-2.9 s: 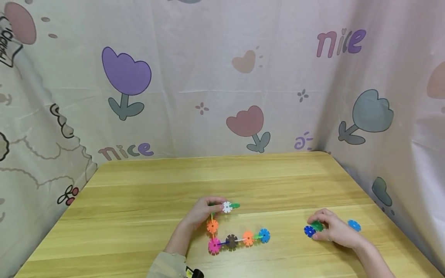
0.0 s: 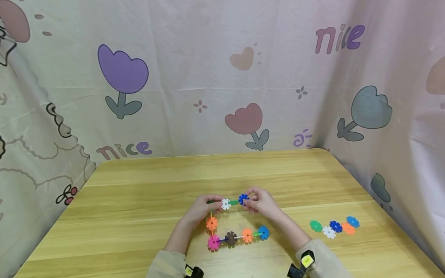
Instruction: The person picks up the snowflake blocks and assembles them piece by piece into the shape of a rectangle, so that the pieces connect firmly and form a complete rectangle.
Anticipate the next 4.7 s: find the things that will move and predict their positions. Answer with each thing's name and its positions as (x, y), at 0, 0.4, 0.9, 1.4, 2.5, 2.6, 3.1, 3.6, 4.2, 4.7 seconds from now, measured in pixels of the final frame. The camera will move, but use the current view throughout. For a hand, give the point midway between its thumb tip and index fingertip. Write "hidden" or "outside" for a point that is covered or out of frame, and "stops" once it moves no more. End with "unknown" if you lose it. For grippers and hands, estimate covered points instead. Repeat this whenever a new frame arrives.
left hand: (219, 205) (219, 205) (219, 205) (221, 203) (234, 200) stops
right hand: (240, 202) (237, 200) (236, 200) (237, 199) (236, 198) (236, 198) (264, 201) (314, 209) (327, 230) (324, 236)

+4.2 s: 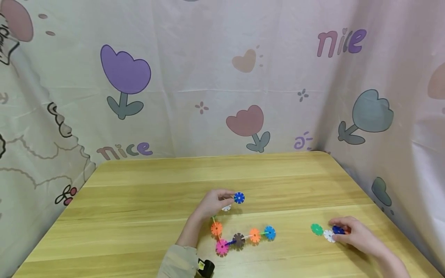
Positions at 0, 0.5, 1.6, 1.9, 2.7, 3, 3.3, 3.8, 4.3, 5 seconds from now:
white snowflake block: (330, 236) (329, 234) (292, 204) (278, 198) (253, 195) (249, 195) (248, 195) (246, 196) stops
right hand: (328, 233) (325, 239) (287, 204) (274, 199) (249, 194) (246, 195) (245, 196) (243, 196) (242, 196) (247, 195)

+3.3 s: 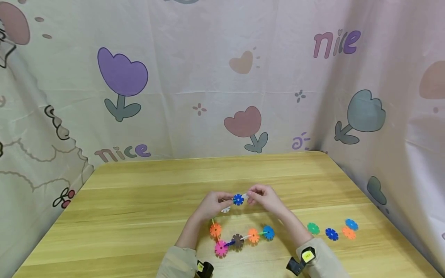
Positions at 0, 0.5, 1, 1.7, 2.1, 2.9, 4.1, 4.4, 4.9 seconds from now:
green snowflake block: (313, 228) (313, 228) (313, 228) (313, 228) (313, 228) (313, 228) (314, 225) (302, 213) (277, 194)
right hand: (243, 196) (241, 197) (240, 197) (245, 195) (265, 197) (312, 221) (310, 228) (296, 215) (271, 195)

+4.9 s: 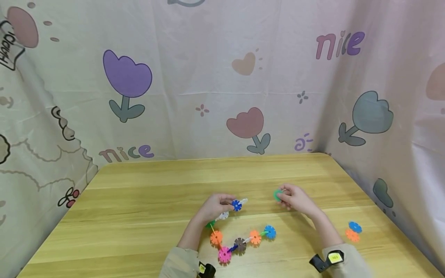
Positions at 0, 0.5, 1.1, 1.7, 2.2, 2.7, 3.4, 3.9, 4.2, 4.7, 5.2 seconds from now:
multicolored snowflake block assembly: (240, 245) (240, 245) (240, 245) (240, 245) (241, 246) (253, 248) (258, 249) (259, 244) (259, 240) stops
dark blue snowflake block: (236, 205) (237, 205) (237, 205) (236, 204) (237, 204) (237, 209) (232, 214) (229, 212) stops
white snowflake block: (243, 202) (244, 201) (244, 200) (243, 200) (243, 200) (241, 203) (235, 206) (232, 203) stops
green snowflake block: (279, 195) (259, 192) (252, 195) (250, 196) (249, 195) (245, 197) (237, 199) (233, 197) (230, 195) stops
left hand: (232, 205) (232, 206) (232, 205) (232, 206) (233, 206) (234, 205) (231, 202) (229, 200) stops
right hand: (274, 197) (254, 192) (247, 196) (244, 197) (244, 197) (242, 197) (235, 199) (250, 199) (274, 202) (318, 209) (334, 229)

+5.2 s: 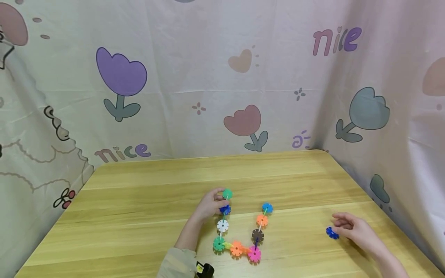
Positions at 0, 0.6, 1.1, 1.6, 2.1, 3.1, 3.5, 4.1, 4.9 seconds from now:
dark blue snowflake block: (332, 233) (333, 232) (325, 223) (292, 202) (257, 191) (238, 193) (238, 193) (236, 193) (234, 194)
right hand: (331, 226) (329, 235) (319, 224) (287, 202) (252, 191) (235, 193) (234, 193) stops

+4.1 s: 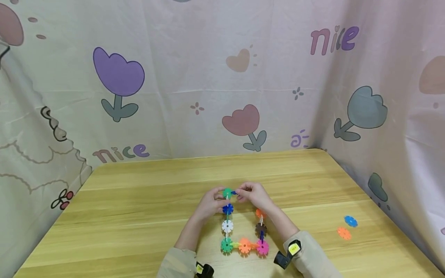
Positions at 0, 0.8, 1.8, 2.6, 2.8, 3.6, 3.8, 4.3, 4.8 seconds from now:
light blue snowflake block: (351, 221) (351, 221) (351, 221) hidden hidden (348, 222) (348, 220) (347, 218) (338, 214)
right hand: (232, 194) (230, 196) (248, 191) (326, 209) (343, 218) (345, 226) (344, 223) (345, 219) (336, 213)

